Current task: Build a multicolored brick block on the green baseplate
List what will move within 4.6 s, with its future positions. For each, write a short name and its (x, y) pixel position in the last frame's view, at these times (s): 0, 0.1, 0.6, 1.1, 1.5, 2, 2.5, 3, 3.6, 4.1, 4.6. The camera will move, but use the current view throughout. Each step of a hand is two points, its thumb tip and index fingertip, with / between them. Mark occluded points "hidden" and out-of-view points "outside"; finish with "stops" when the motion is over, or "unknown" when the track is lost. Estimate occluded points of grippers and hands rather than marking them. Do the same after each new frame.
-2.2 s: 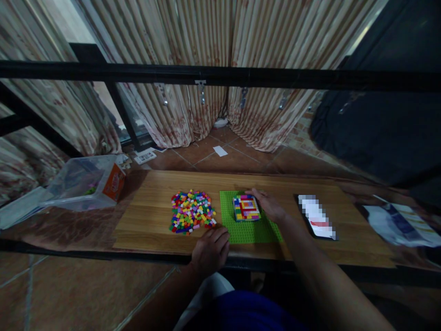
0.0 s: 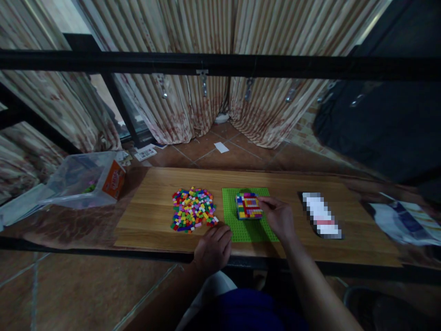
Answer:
right hand: (260, 202)/(256, 201) (264, 198)/(259, 197) (259, 194)/(252, 188) (259, 194)/(252, 188) (259, 193)/(252, 190) (258, 194)/(251, 192) (260, 187)/(256, 189) (254, 189)/(251, 198) (227, 208)/(222, 212) (217, 220)/(213, 220) (219, 221)/(211, 221)

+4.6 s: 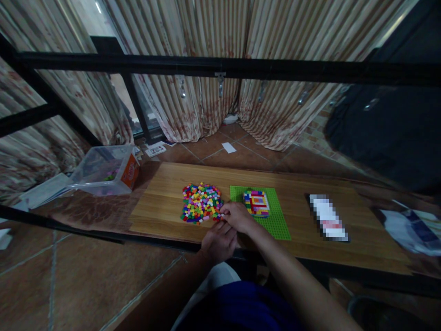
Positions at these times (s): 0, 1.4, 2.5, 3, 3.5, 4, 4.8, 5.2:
small white brick: hidden hidden (263, 215) (276, 203) (267, 191) stops
small white brick: hidden hidden (250, 214) (247, 219) (241, 226) (242, 227) (241, 225) (239, 223)
left hand: (236, 236)/(238, 234) (228, 231)/(231, 235) (251, 218)/(252, 215) (248, 222)/(249, 221) (239, 227)/(243, 228) (239, 228)/(244, 230) (239, 226)/(243, 227) (239, 225)/(243, 224)
right hand: (225, 216)/(218, 215) (217, 212)/(216, 213) (255, 216)/(251, 210) (273, 205)/(266, 202) (268, 192)/(261, 192) (266, 193)/(260, 195) (268, 193)/(265, 189) (248, 222)/(241, 218)

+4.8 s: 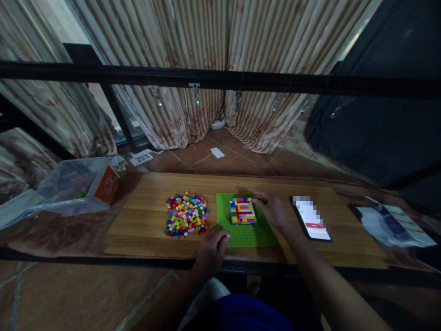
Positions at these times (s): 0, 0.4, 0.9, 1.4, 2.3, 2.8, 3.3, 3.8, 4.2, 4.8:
small white brick: (228, 235) (226, 233) (223, 233) (236, 203) (231, 203) (232, 204) (232, 203) hidden hidden hidden
left hand: (225, 237)/(230, 238) (225, 235)/(230, 234) (222, 234)/(226, 244) (225, 237)/(230, 234) (227, 238)/(232, 238) (227, 240)/(233, 239) (227, 239)/(232, 239) (184, 248)/(189, 241) (180, 245)/(185, 238) (198, 240)/(202, 244)
right hand: (254, 200)/(251, 195) (234, 232)/(227, 229) (226, 236)/(221, 237) (239, 205)/(234, 205) (235, 202)/(231, 206) (236, 207)/(228, 204) (236, 206)/(229, 204) (206, 231)/(201, 231) (192, 232)/(193, 233) (201, 242)/(196, 243)

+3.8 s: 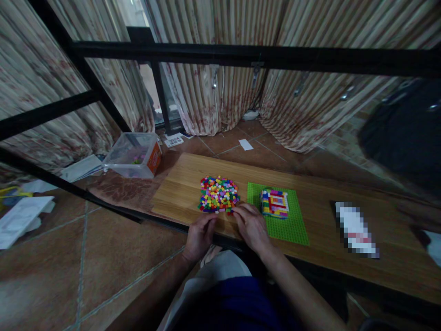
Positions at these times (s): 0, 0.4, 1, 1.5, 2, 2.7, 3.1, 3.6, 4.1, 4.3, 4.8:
small pink brick: hidden hidden (231, 218) (246, 223) (249, 223) (267, 191) (265, 190) (267, 189) (268, 191) hidden hidden
small pink brick: hidden hidden hidden hidden hidden (239, 227) (239, 226) (240, 226) (242, 224) (246, 220) (268, 207)
left hand: (215, 222)/(219, 217) (210, 219)/(215, 214) (231, 218)/(232, 222) (248, 225)/(243, 224) (252, 222)/(247, 223) (243, 223)/(239, 226) (243, 224)/(239, 226) (243, 225)/(239, 227) (246, 221)/(242, 224) (250, 217)/(247, 218) (257, 218)/(254, 214)
right hand: (236, 212)/(230, 212) (221, 211)/(222, 213) (233, 219)/(228, 220) (245, 226)/(240, 221) (252, 225)/(244, 227) (269, 192)/(263, 195) (269, 191)/(263, 191) (269, 191)/(266, 190) (273, 191)/(272, 188) (264, 205)/(258, 203) (273, 209)/(267, 208)

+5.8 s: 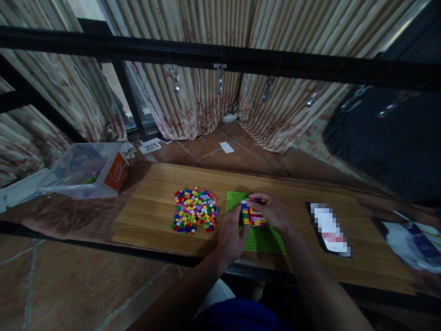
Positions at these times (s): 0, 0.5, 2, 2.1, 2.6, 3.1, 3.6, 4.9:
small light pink brick: hidden hidden hidden hidden hidden hidden (195, 189) (254, 202)
left hand: (247, 226)/(242, 206) (246, 226)/(242, 208) (248, 227)/(242, 201) (249, 227)/(244, 201) (255, 227)/(244, 200) (252, 227)/(243, 199) (194, 192)/(197, 190) (256, 206)/(255, 203)
right hand: (247, 202)/(249, 199) (247, 203)/(248, 199) (263, 219)/(265, 205) (266, 217)/(268, 205) (266, 215)/(267, 204) (265, 213)/(266, 203) (272, 209)/(270, 206) (258, 207)/(252, 202)

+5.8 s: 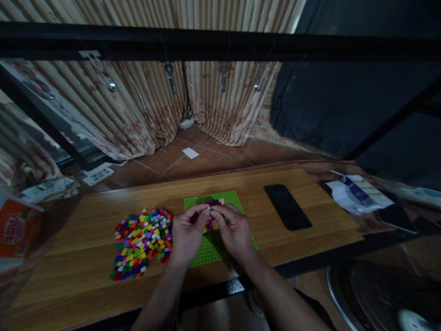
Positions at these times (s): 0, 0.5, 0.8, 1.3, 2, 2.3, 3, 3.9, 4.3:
small light pink brick: (209, 209) (196, 204) (196, 205) (194, 206) (201, 207) stops
left hand: (211, 211)/(211, 207) (198, 205)/(199, 204) (197, 207)/(199, 205) (193, 210)/(197, 206) (197, 215)/(203, 208) stops

